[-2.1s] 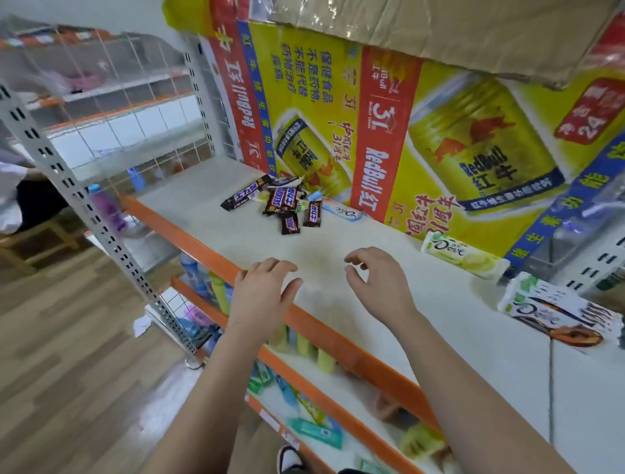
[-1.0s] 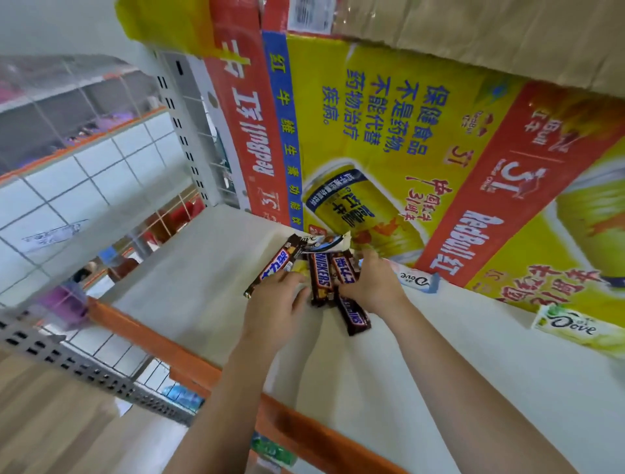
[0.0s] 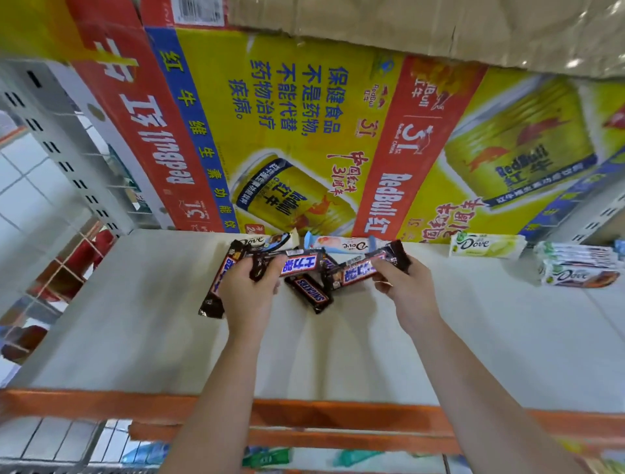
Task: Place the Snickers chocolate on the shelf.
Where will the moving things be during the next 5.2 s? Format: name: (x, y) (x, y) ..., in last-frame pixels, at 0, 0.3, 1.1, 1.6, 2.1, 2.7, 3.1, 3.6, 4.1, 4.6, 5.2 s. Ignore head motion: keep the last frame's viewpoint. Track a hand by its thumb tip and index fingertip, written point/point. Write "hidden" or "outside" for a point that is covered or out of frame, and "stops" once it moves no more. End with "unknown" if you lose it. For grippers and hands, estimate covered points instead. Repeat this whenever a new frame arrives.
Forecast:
large Snickers bar: (366, 268) (445, 305) outside outside outside outside outside outside outside outside hidden
large Snickers bar: (291, 264) (367, 271) outside outside outside outside outside outside outside outside hidden
left hand: (281, 255)/(274, 272) (364, 267)/(359, 261) outside outside outside outside outside outside outside outside outside
right hand: (374, 260)/(375, 257) (451, 281)/(443, 287) outside outside outside outside outside outside outside outside outside

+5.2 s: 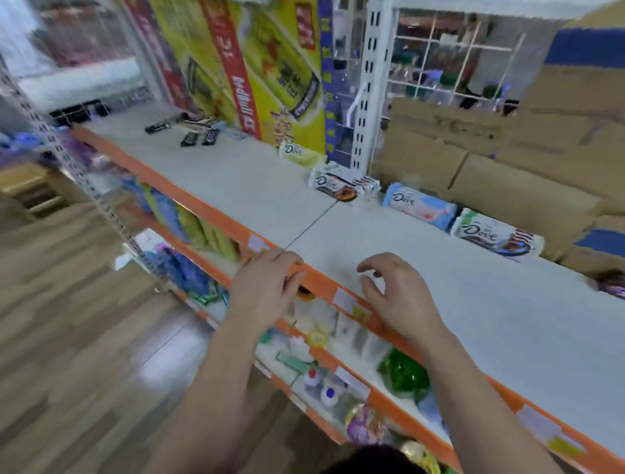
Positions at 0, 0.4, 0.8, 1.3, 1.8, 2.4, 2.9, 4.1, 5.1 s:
small Snickers bar: (211, 137) (211, 137) (211, 137) (207, 135) (213, 142) (228, 156) (275, 198) outside outside
small Snickers bar: (189, 139) (189, 139) (189, 139) (189, 139) (187, 138) (204, 135) (253, 164) (610, 302) (622, 320)
left hand: (304, 271)/(299, 267) (222, 216)/(222, 216) (185, 168)/(186, 165) (163, 137)/(166, 137) (186, 131)/(188, 133) (203, 137)/(205, 140) (254, 171)/(257, 156) (612, 307)/(598, 304) (589, 326)/(597, 318)
right hand: (366, 280)/(358, 272) (275, 216)/(271, 211) (228, 161)/(226, 159) (196, 128)/(208, 133) (205, 143)/(209, 140) (220, 152)/(223, 153) (266, 196)/(269, 196) outside outside

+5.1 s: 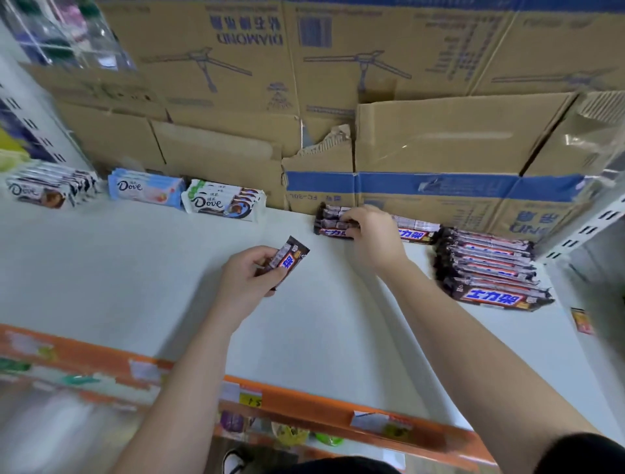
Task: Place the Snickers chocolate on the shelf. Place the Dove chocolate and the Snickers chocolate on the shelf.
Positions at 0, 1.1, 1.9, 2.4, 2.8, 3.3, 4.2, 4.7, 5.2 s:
small Snickers bar: (283, 261) (339, 234) stops
left hand: (283, 270)/(288, 260) (329, 229)/(332, 219) (212, 261)/(209, 260) outside outside outside outside outside outside
right hand: (355, 230)/(343, 221) (361, 287)/(353, 274) (270, 270)/(260, 261) outside outside outside outside outside outside

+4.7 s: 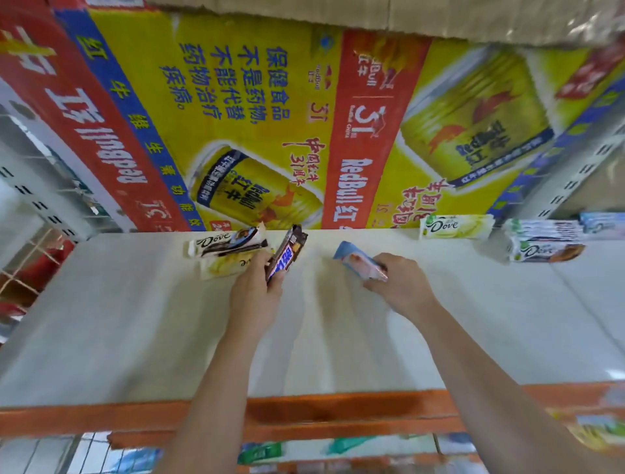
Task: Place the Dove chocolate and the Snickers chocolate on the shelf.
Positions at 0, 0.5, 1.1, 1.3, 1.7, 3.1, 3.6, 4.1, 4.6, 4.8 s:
large Snickers bar: (284, 256) (513, 274) outside outside outside outside outside outside outside outside
blue Dove bar: (360, 263) (611, 274) outside outside (610, 236) stops
left hand: (280, 273)/(275, 262) (495, 287)/(493, 276) outside/(621, 264) outside/(624, 251) (604, 245)/(602, 234) outside outside outside outside outside
right hand: (364, 281)/(372, 273) outside outside outside outside outside outside outside outside outside

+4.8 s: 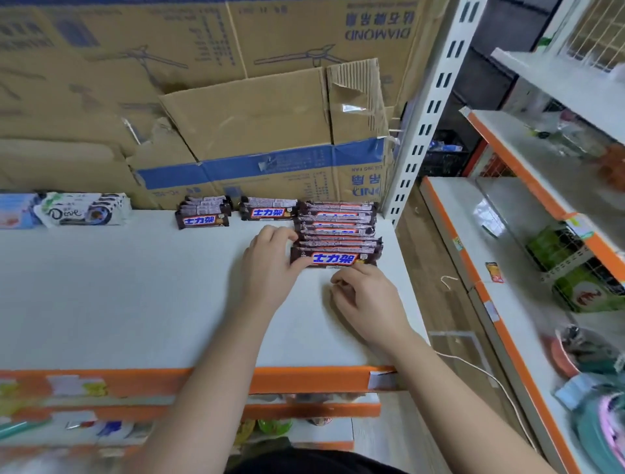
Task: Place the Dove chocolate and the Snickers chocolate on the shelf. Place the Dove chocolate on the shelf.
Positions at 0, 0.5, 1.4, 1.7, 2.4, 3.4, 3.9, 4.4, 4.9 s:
left hand: (308, 258)/(296, 241) (45, 304)/(48, 297) outside outside outside outside outside outside outside
right hand: (339, 288)/(335, 283) (120, 300)/(118, 296) outside outside outside outside outside outside outside

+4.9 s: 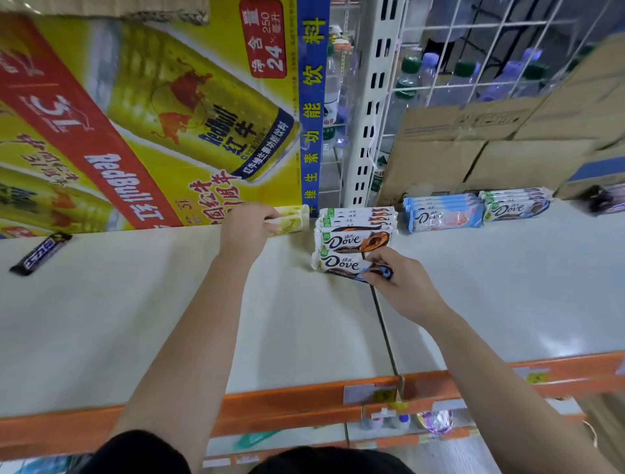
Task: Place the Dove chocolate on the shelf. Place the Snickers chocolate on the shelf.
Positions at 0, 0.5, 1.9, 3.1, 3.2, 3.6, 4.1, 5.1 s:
white and brown Dove bar: (353, 266) (366, 256) (567, 209) hidden hidden hidden hidden (555, 220)
slim Snickers bar: (41, 253) (41, 253) (41, 253) (41, 253) (41, 253) (41, 253) (36, 257) (419, 277)
left hand: (276, 227)/(278, 217) (288, 214)/(294, 204) (510, 249)/(491, 250) (209, 305)/(209, 301) (151, 316)/(154, 311) (14, 327)/(20, 322) outside/(9, 318) (379, 296)/(375, 288)
right hand: (365, 272)/(367, 259) (381, 264)/(380, 256) (546, 215)/(552, 209) (265, 271)/(258, 263) (209, 276)/(203, 268) (76, 281)/(75, 271) (50, 251)/(39, 244) (424, 287)/(425, 280)

